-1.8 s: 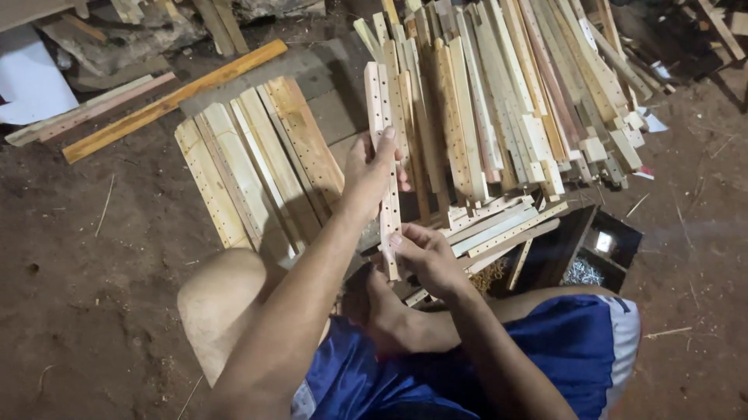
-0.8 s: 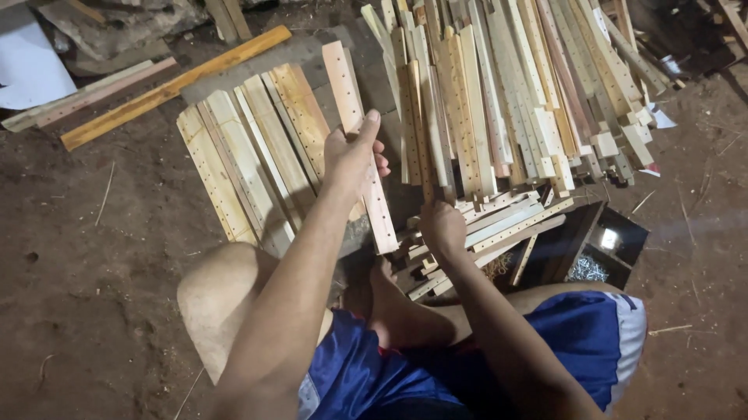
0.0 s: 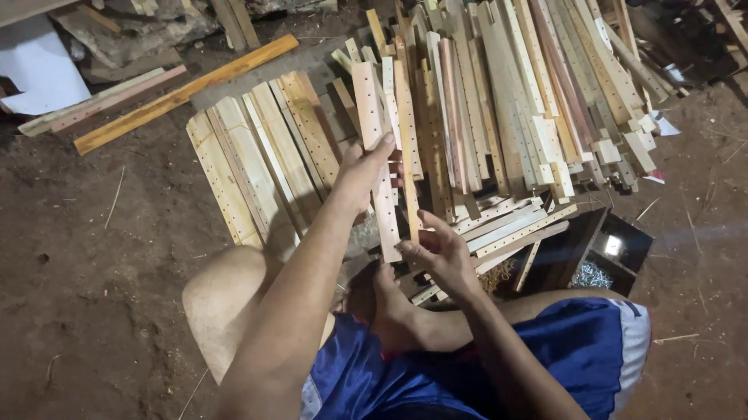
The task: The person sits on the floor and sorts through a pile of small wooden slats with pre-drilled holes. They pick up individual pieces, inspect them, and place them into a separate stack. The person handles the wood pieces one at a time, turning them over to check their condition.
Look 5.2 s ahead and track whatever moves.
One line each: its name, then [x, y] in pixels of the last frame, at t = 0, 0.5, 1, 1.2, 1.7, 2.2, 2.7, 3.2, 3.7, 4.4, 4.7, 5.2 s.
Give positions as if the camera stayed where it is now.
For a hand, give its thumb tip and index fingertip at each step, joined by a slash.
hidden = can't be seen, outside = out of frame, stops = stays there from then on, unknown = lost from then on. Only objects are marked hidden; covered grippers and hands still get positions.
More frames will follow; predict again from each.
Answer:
bundle of pinkish drilled slats: [376, 163] [379, 163] [333, 149] [339, 150] [348, 148] [369, 148] [368, 149] [344, 149] [375, 157] [411, 172] [410, 169] [416, 175]
orange wooden slat: [406, 157] [390, 160] [345, 147] [351, 147] [360, 145] [381, 151] [381, 150] [357, 149] [387, 157] hidden hidden hidden
brown drilled slat: hidden hidden [410, 138] [410, 138] [409, 138] [502, 240] [477, 234] hidden hidden hidden hidden hidden
pink wooden slat: hidden hidden hidden hidden hidden [404, 142] [404, 142] [398, 132] [422, 146] [437, 170] [440, 173] [451, 183]
left hand: [384, 137]/[377, 147] [398, 139]/[379, 139] [344, 115]/[334, 127] [349, 117]/[339, 129] [361, 118]/[348, 129] [386, 125]/[373, 133] [389, 126]/[372, 133] [357, 122]/[345, 132] [391, 130]/[377, 137] [436, 156]/[417, 152] [425, 137]/[409, 142] [436, 152]/[418, 147]
right hand: [400, 245]/[416, 216] [379, 255]/[385, 221] [418, 165]/[419, 156] [420, 169]/[421, 167] [400, 207]/[425, 205] [415, 233]/[413, 239] [459, 226]/[473, 240] [409, 213]/[419, 212] [425, 206]/[406, 211] [411, 250]/[407, 248] [416, 298]/[419, 229] [410, 293]/[438, 216]

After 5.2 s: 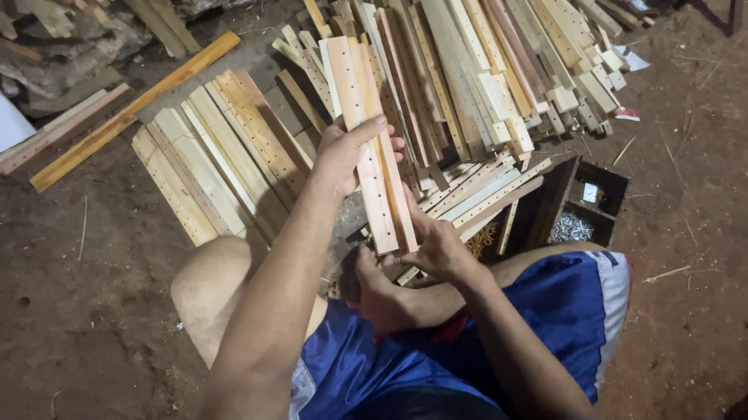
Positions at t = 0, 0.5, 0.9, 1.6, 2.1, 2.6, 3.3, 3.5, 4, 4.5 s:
bundle of pinkish drilled slats: [369, 146] [390, 142] [418, 172] [446, 188] [437, 191] [427, 209] [420, 183] [431, 187] [438, 181] [396, 163]
pink wooden slat: [392, 146] [412, 137] [443, 174] hidden hidden hidden hidden hidden hidden hidden
rubber band: hidden hidden hidden hidden [482, 186] [482, 182] [492, 158] [514, 147] [452, 167] hidden
left hand: [384, 119]/[369, 118] [410, 130]/[392, 128] [448, 141]/[432, 138] [483, 163]/[467, 160] [466, 178]/[455, 172] [471, 207]/[467, 197] [456, 163]/[449, 157] [462, 191]/[460, 178] [460, 189]/[455, 170] [408, 99]/[393, 100]
right hand: [383, 264]/[399, 184] [386, 240]/[396, 238] [466, 208]/[455, 230] [486, 225]/[497, 227] [498, 189]/[496, 191] [514, 156]/[505, 162] [534, 161]/[521, 185] [578, 118]/[514, 141] [428, 168]/[442, 178] [386, 270]/[401, 247]

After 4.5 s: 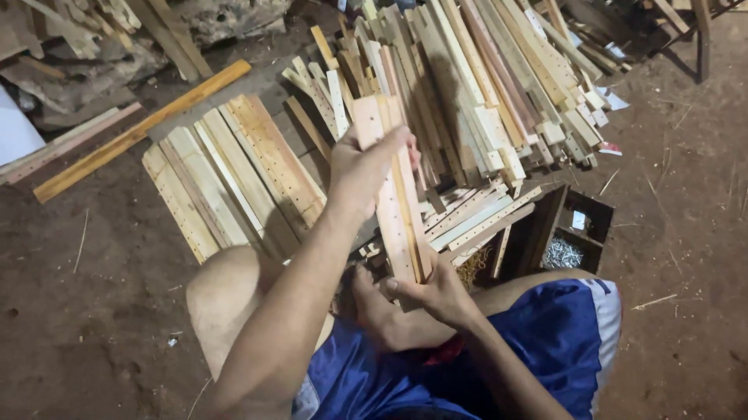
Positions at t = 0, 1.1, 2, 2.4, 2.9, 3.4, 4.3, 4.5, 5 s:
bundle of pinkish drilled slats: [394, 190] [424, 250] [431, 223] [424, 237] [434, 242] [420, 238] [419, 248] [424, 245] [407, 218]
rubber band: hidden [376, 310] [385, 300] [390, 296] [389, 299] [374, 301] hidden hidden [371, 301]
rubber band: hidden hidden hidden hidden hidden [464, 215] [475, 188] [471, 205] [451, 194]
left hand: [405, 133]/[392, 134] [467, 214]/[460, 222] [450, 177]/[447, 196] [458, 185]/[447, 212] [475, 194]/[459, 216] [461, 190]/[449, 200] [472, 235]/[456, 221] [499, 242]/[469, 204] [441, 215]/[438, 183]
right hand: [382, 293]/[397, 270] [494, 175]/[498, 151] [419, 245]/[422, 232] [448, 264]/[444, 249] [472, 251]/[481, 250] [477, 226]/[475, 228] [504, 177]/[475, 164] [495, 195]/[471, 180] [514, 191]/[507, 224]

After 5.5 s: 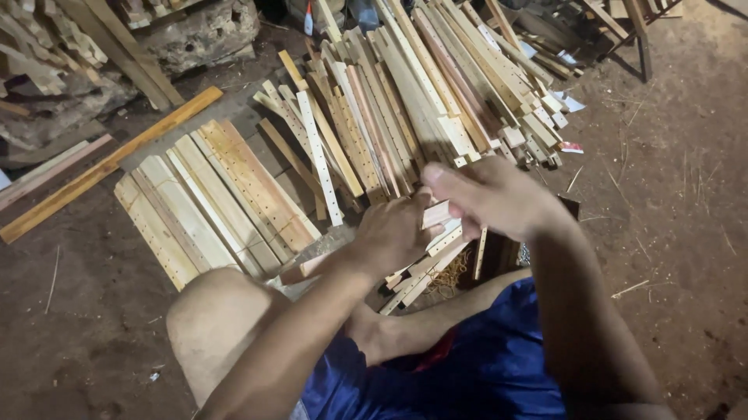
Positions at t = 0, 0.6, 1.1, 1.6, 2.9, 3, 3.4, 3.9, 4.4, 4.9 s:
bundle of pinkish drilled slats: [380, 243] [364, 202] [361, 195] [361, 197] [287, 189] [262, 192] [214, 188] [204, 180] [205, 201] [205, 201]
rubber band: [430, 210] [328, 139] [320, 146] [325, 145] [261, 153] [232, 156] [188, 161] [181, 157] hidden hidden
white drilled slat: [320, 157] [320, 157] [320, 157] [320, 157] [320, 157] [320, 157] [320, 157] [320, 157] [320, 157] [316, 133]
left hand: [438, 231]/[428, 211] [354, 128]/[360, 140] [266, 104]/[321, 103] [293, 102]/[326, 99] [260, 158]/[255, 161] [222, 177]/[223, 179] [210, 208]/[205, 205] [210, 204]/[193, 197] [268, 158]/[264, 149] [323, 160]/[319, 154]
right hand: [435, 169]/[437, 205] [460, 235]/[430, 227] [487, 232]/[439, 227] [467, 233]/[421, 228] [298, 264]/[320, 224] [279, 262]/[299, 227] [259, 241]/[258, 211] [239, 241]/[248, 203] [339, 202]/[341, 200] [333, 220]/[337, 221]

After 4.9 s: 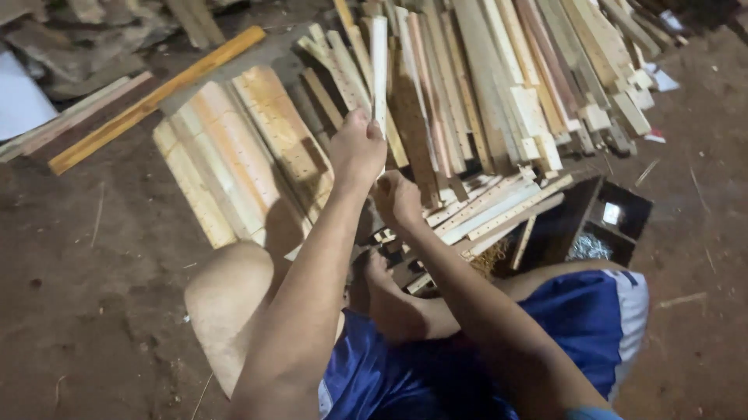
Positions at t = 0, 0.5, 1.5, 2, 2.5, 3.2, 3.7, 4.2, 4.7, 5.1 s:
white drilled slat: [380, 93] [521, 209] hidden hidden hidden hidden hidden hidden hidden hidden
tan drilled slat: [392, 123] [392, 123] [374, 103] [543, 216] hidden hidden hidden hidden hidden hidden
pair of pale drilled slats: [347, 76] [347, 76] [347, 76] [347, 76] [347, 76] [360, 99] [484, 147] [538, 213] hidden hidden
brown wooden slat: [327, 107] [327, 107] [327, 107] [327, 107] [327, 107] [327, 107] [327, 107] [327, 107] [327, 107] [344, 124]
left hand: [378, 124]/[373, 116] [460, 169]/[464, 166] [364, 123]/[367, 123] [469, 197]/[473, 192] [405, 142]/[408, 137] [337, 112]/[340, 109] [454, 198]/[447, 195] [490, 222]/[499, 210] [413, 148]/[418, 144] [313, 113]/[319, 109]
right hand: [377, 189]/[381, 191] [452, 227]/[453, 238] [385, 178]/[391, 177] [451, 220]/[449, 228] [433, 215]/[434, 217] [386, 158]/[393, 156] [411, 234]/[417, 224] [482, 234]/[481, 246] [493, 216]/[501, 221] [375, 183]/[385, 184]

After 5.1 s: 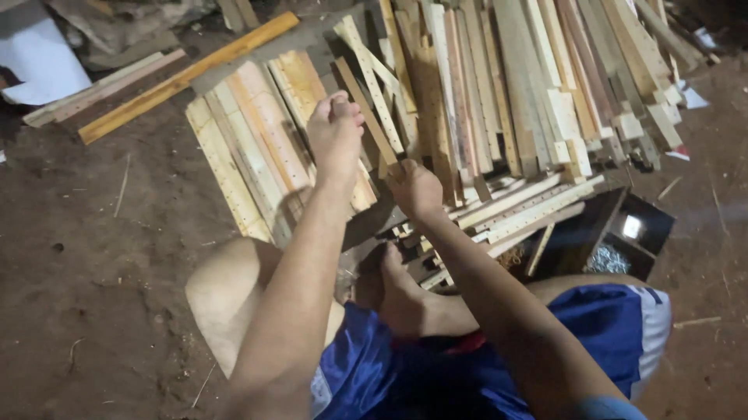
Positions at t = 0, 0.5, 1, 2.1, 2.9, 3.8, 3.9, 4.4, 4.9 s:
brown wooden slat: [367, 113] [371, 84] [449, 126] [552, 211] hidden hidden hidden hidden hidden
cream drilled slat: [374, 84] [372, 77] [460, 96] [565, 205] hidden hidden hidden hidden hidden
bunch of pale yellow slats: [395, 76] [395, 76] [395, 76] [395, 76] [363, 60] [368, 64] [386, 50] [577, 196] [545, 230]
left hand: [340, 100]/[345, 96] [349, 97]/[350, 94] [443, 130]/[425, 124] [478, 165]/[483, 155] [342, 78]/[344, 73] [352, 78]/[348, 78] [362, 87]/[355, 86] [505, 216]/[511, 200] [493, 241]/[497, 231]
right hand: [394, 177]/[403, 178] [390, 148]/[406, 145] [410, 207]/[413, 218] [486, 224]/[484, 222] [389, 109]/[409, 99] [397, 113]/[395, 114] [394, 121]/[397, 128] [461, 238]/[458, 251] [515, 213]/[509, 231]

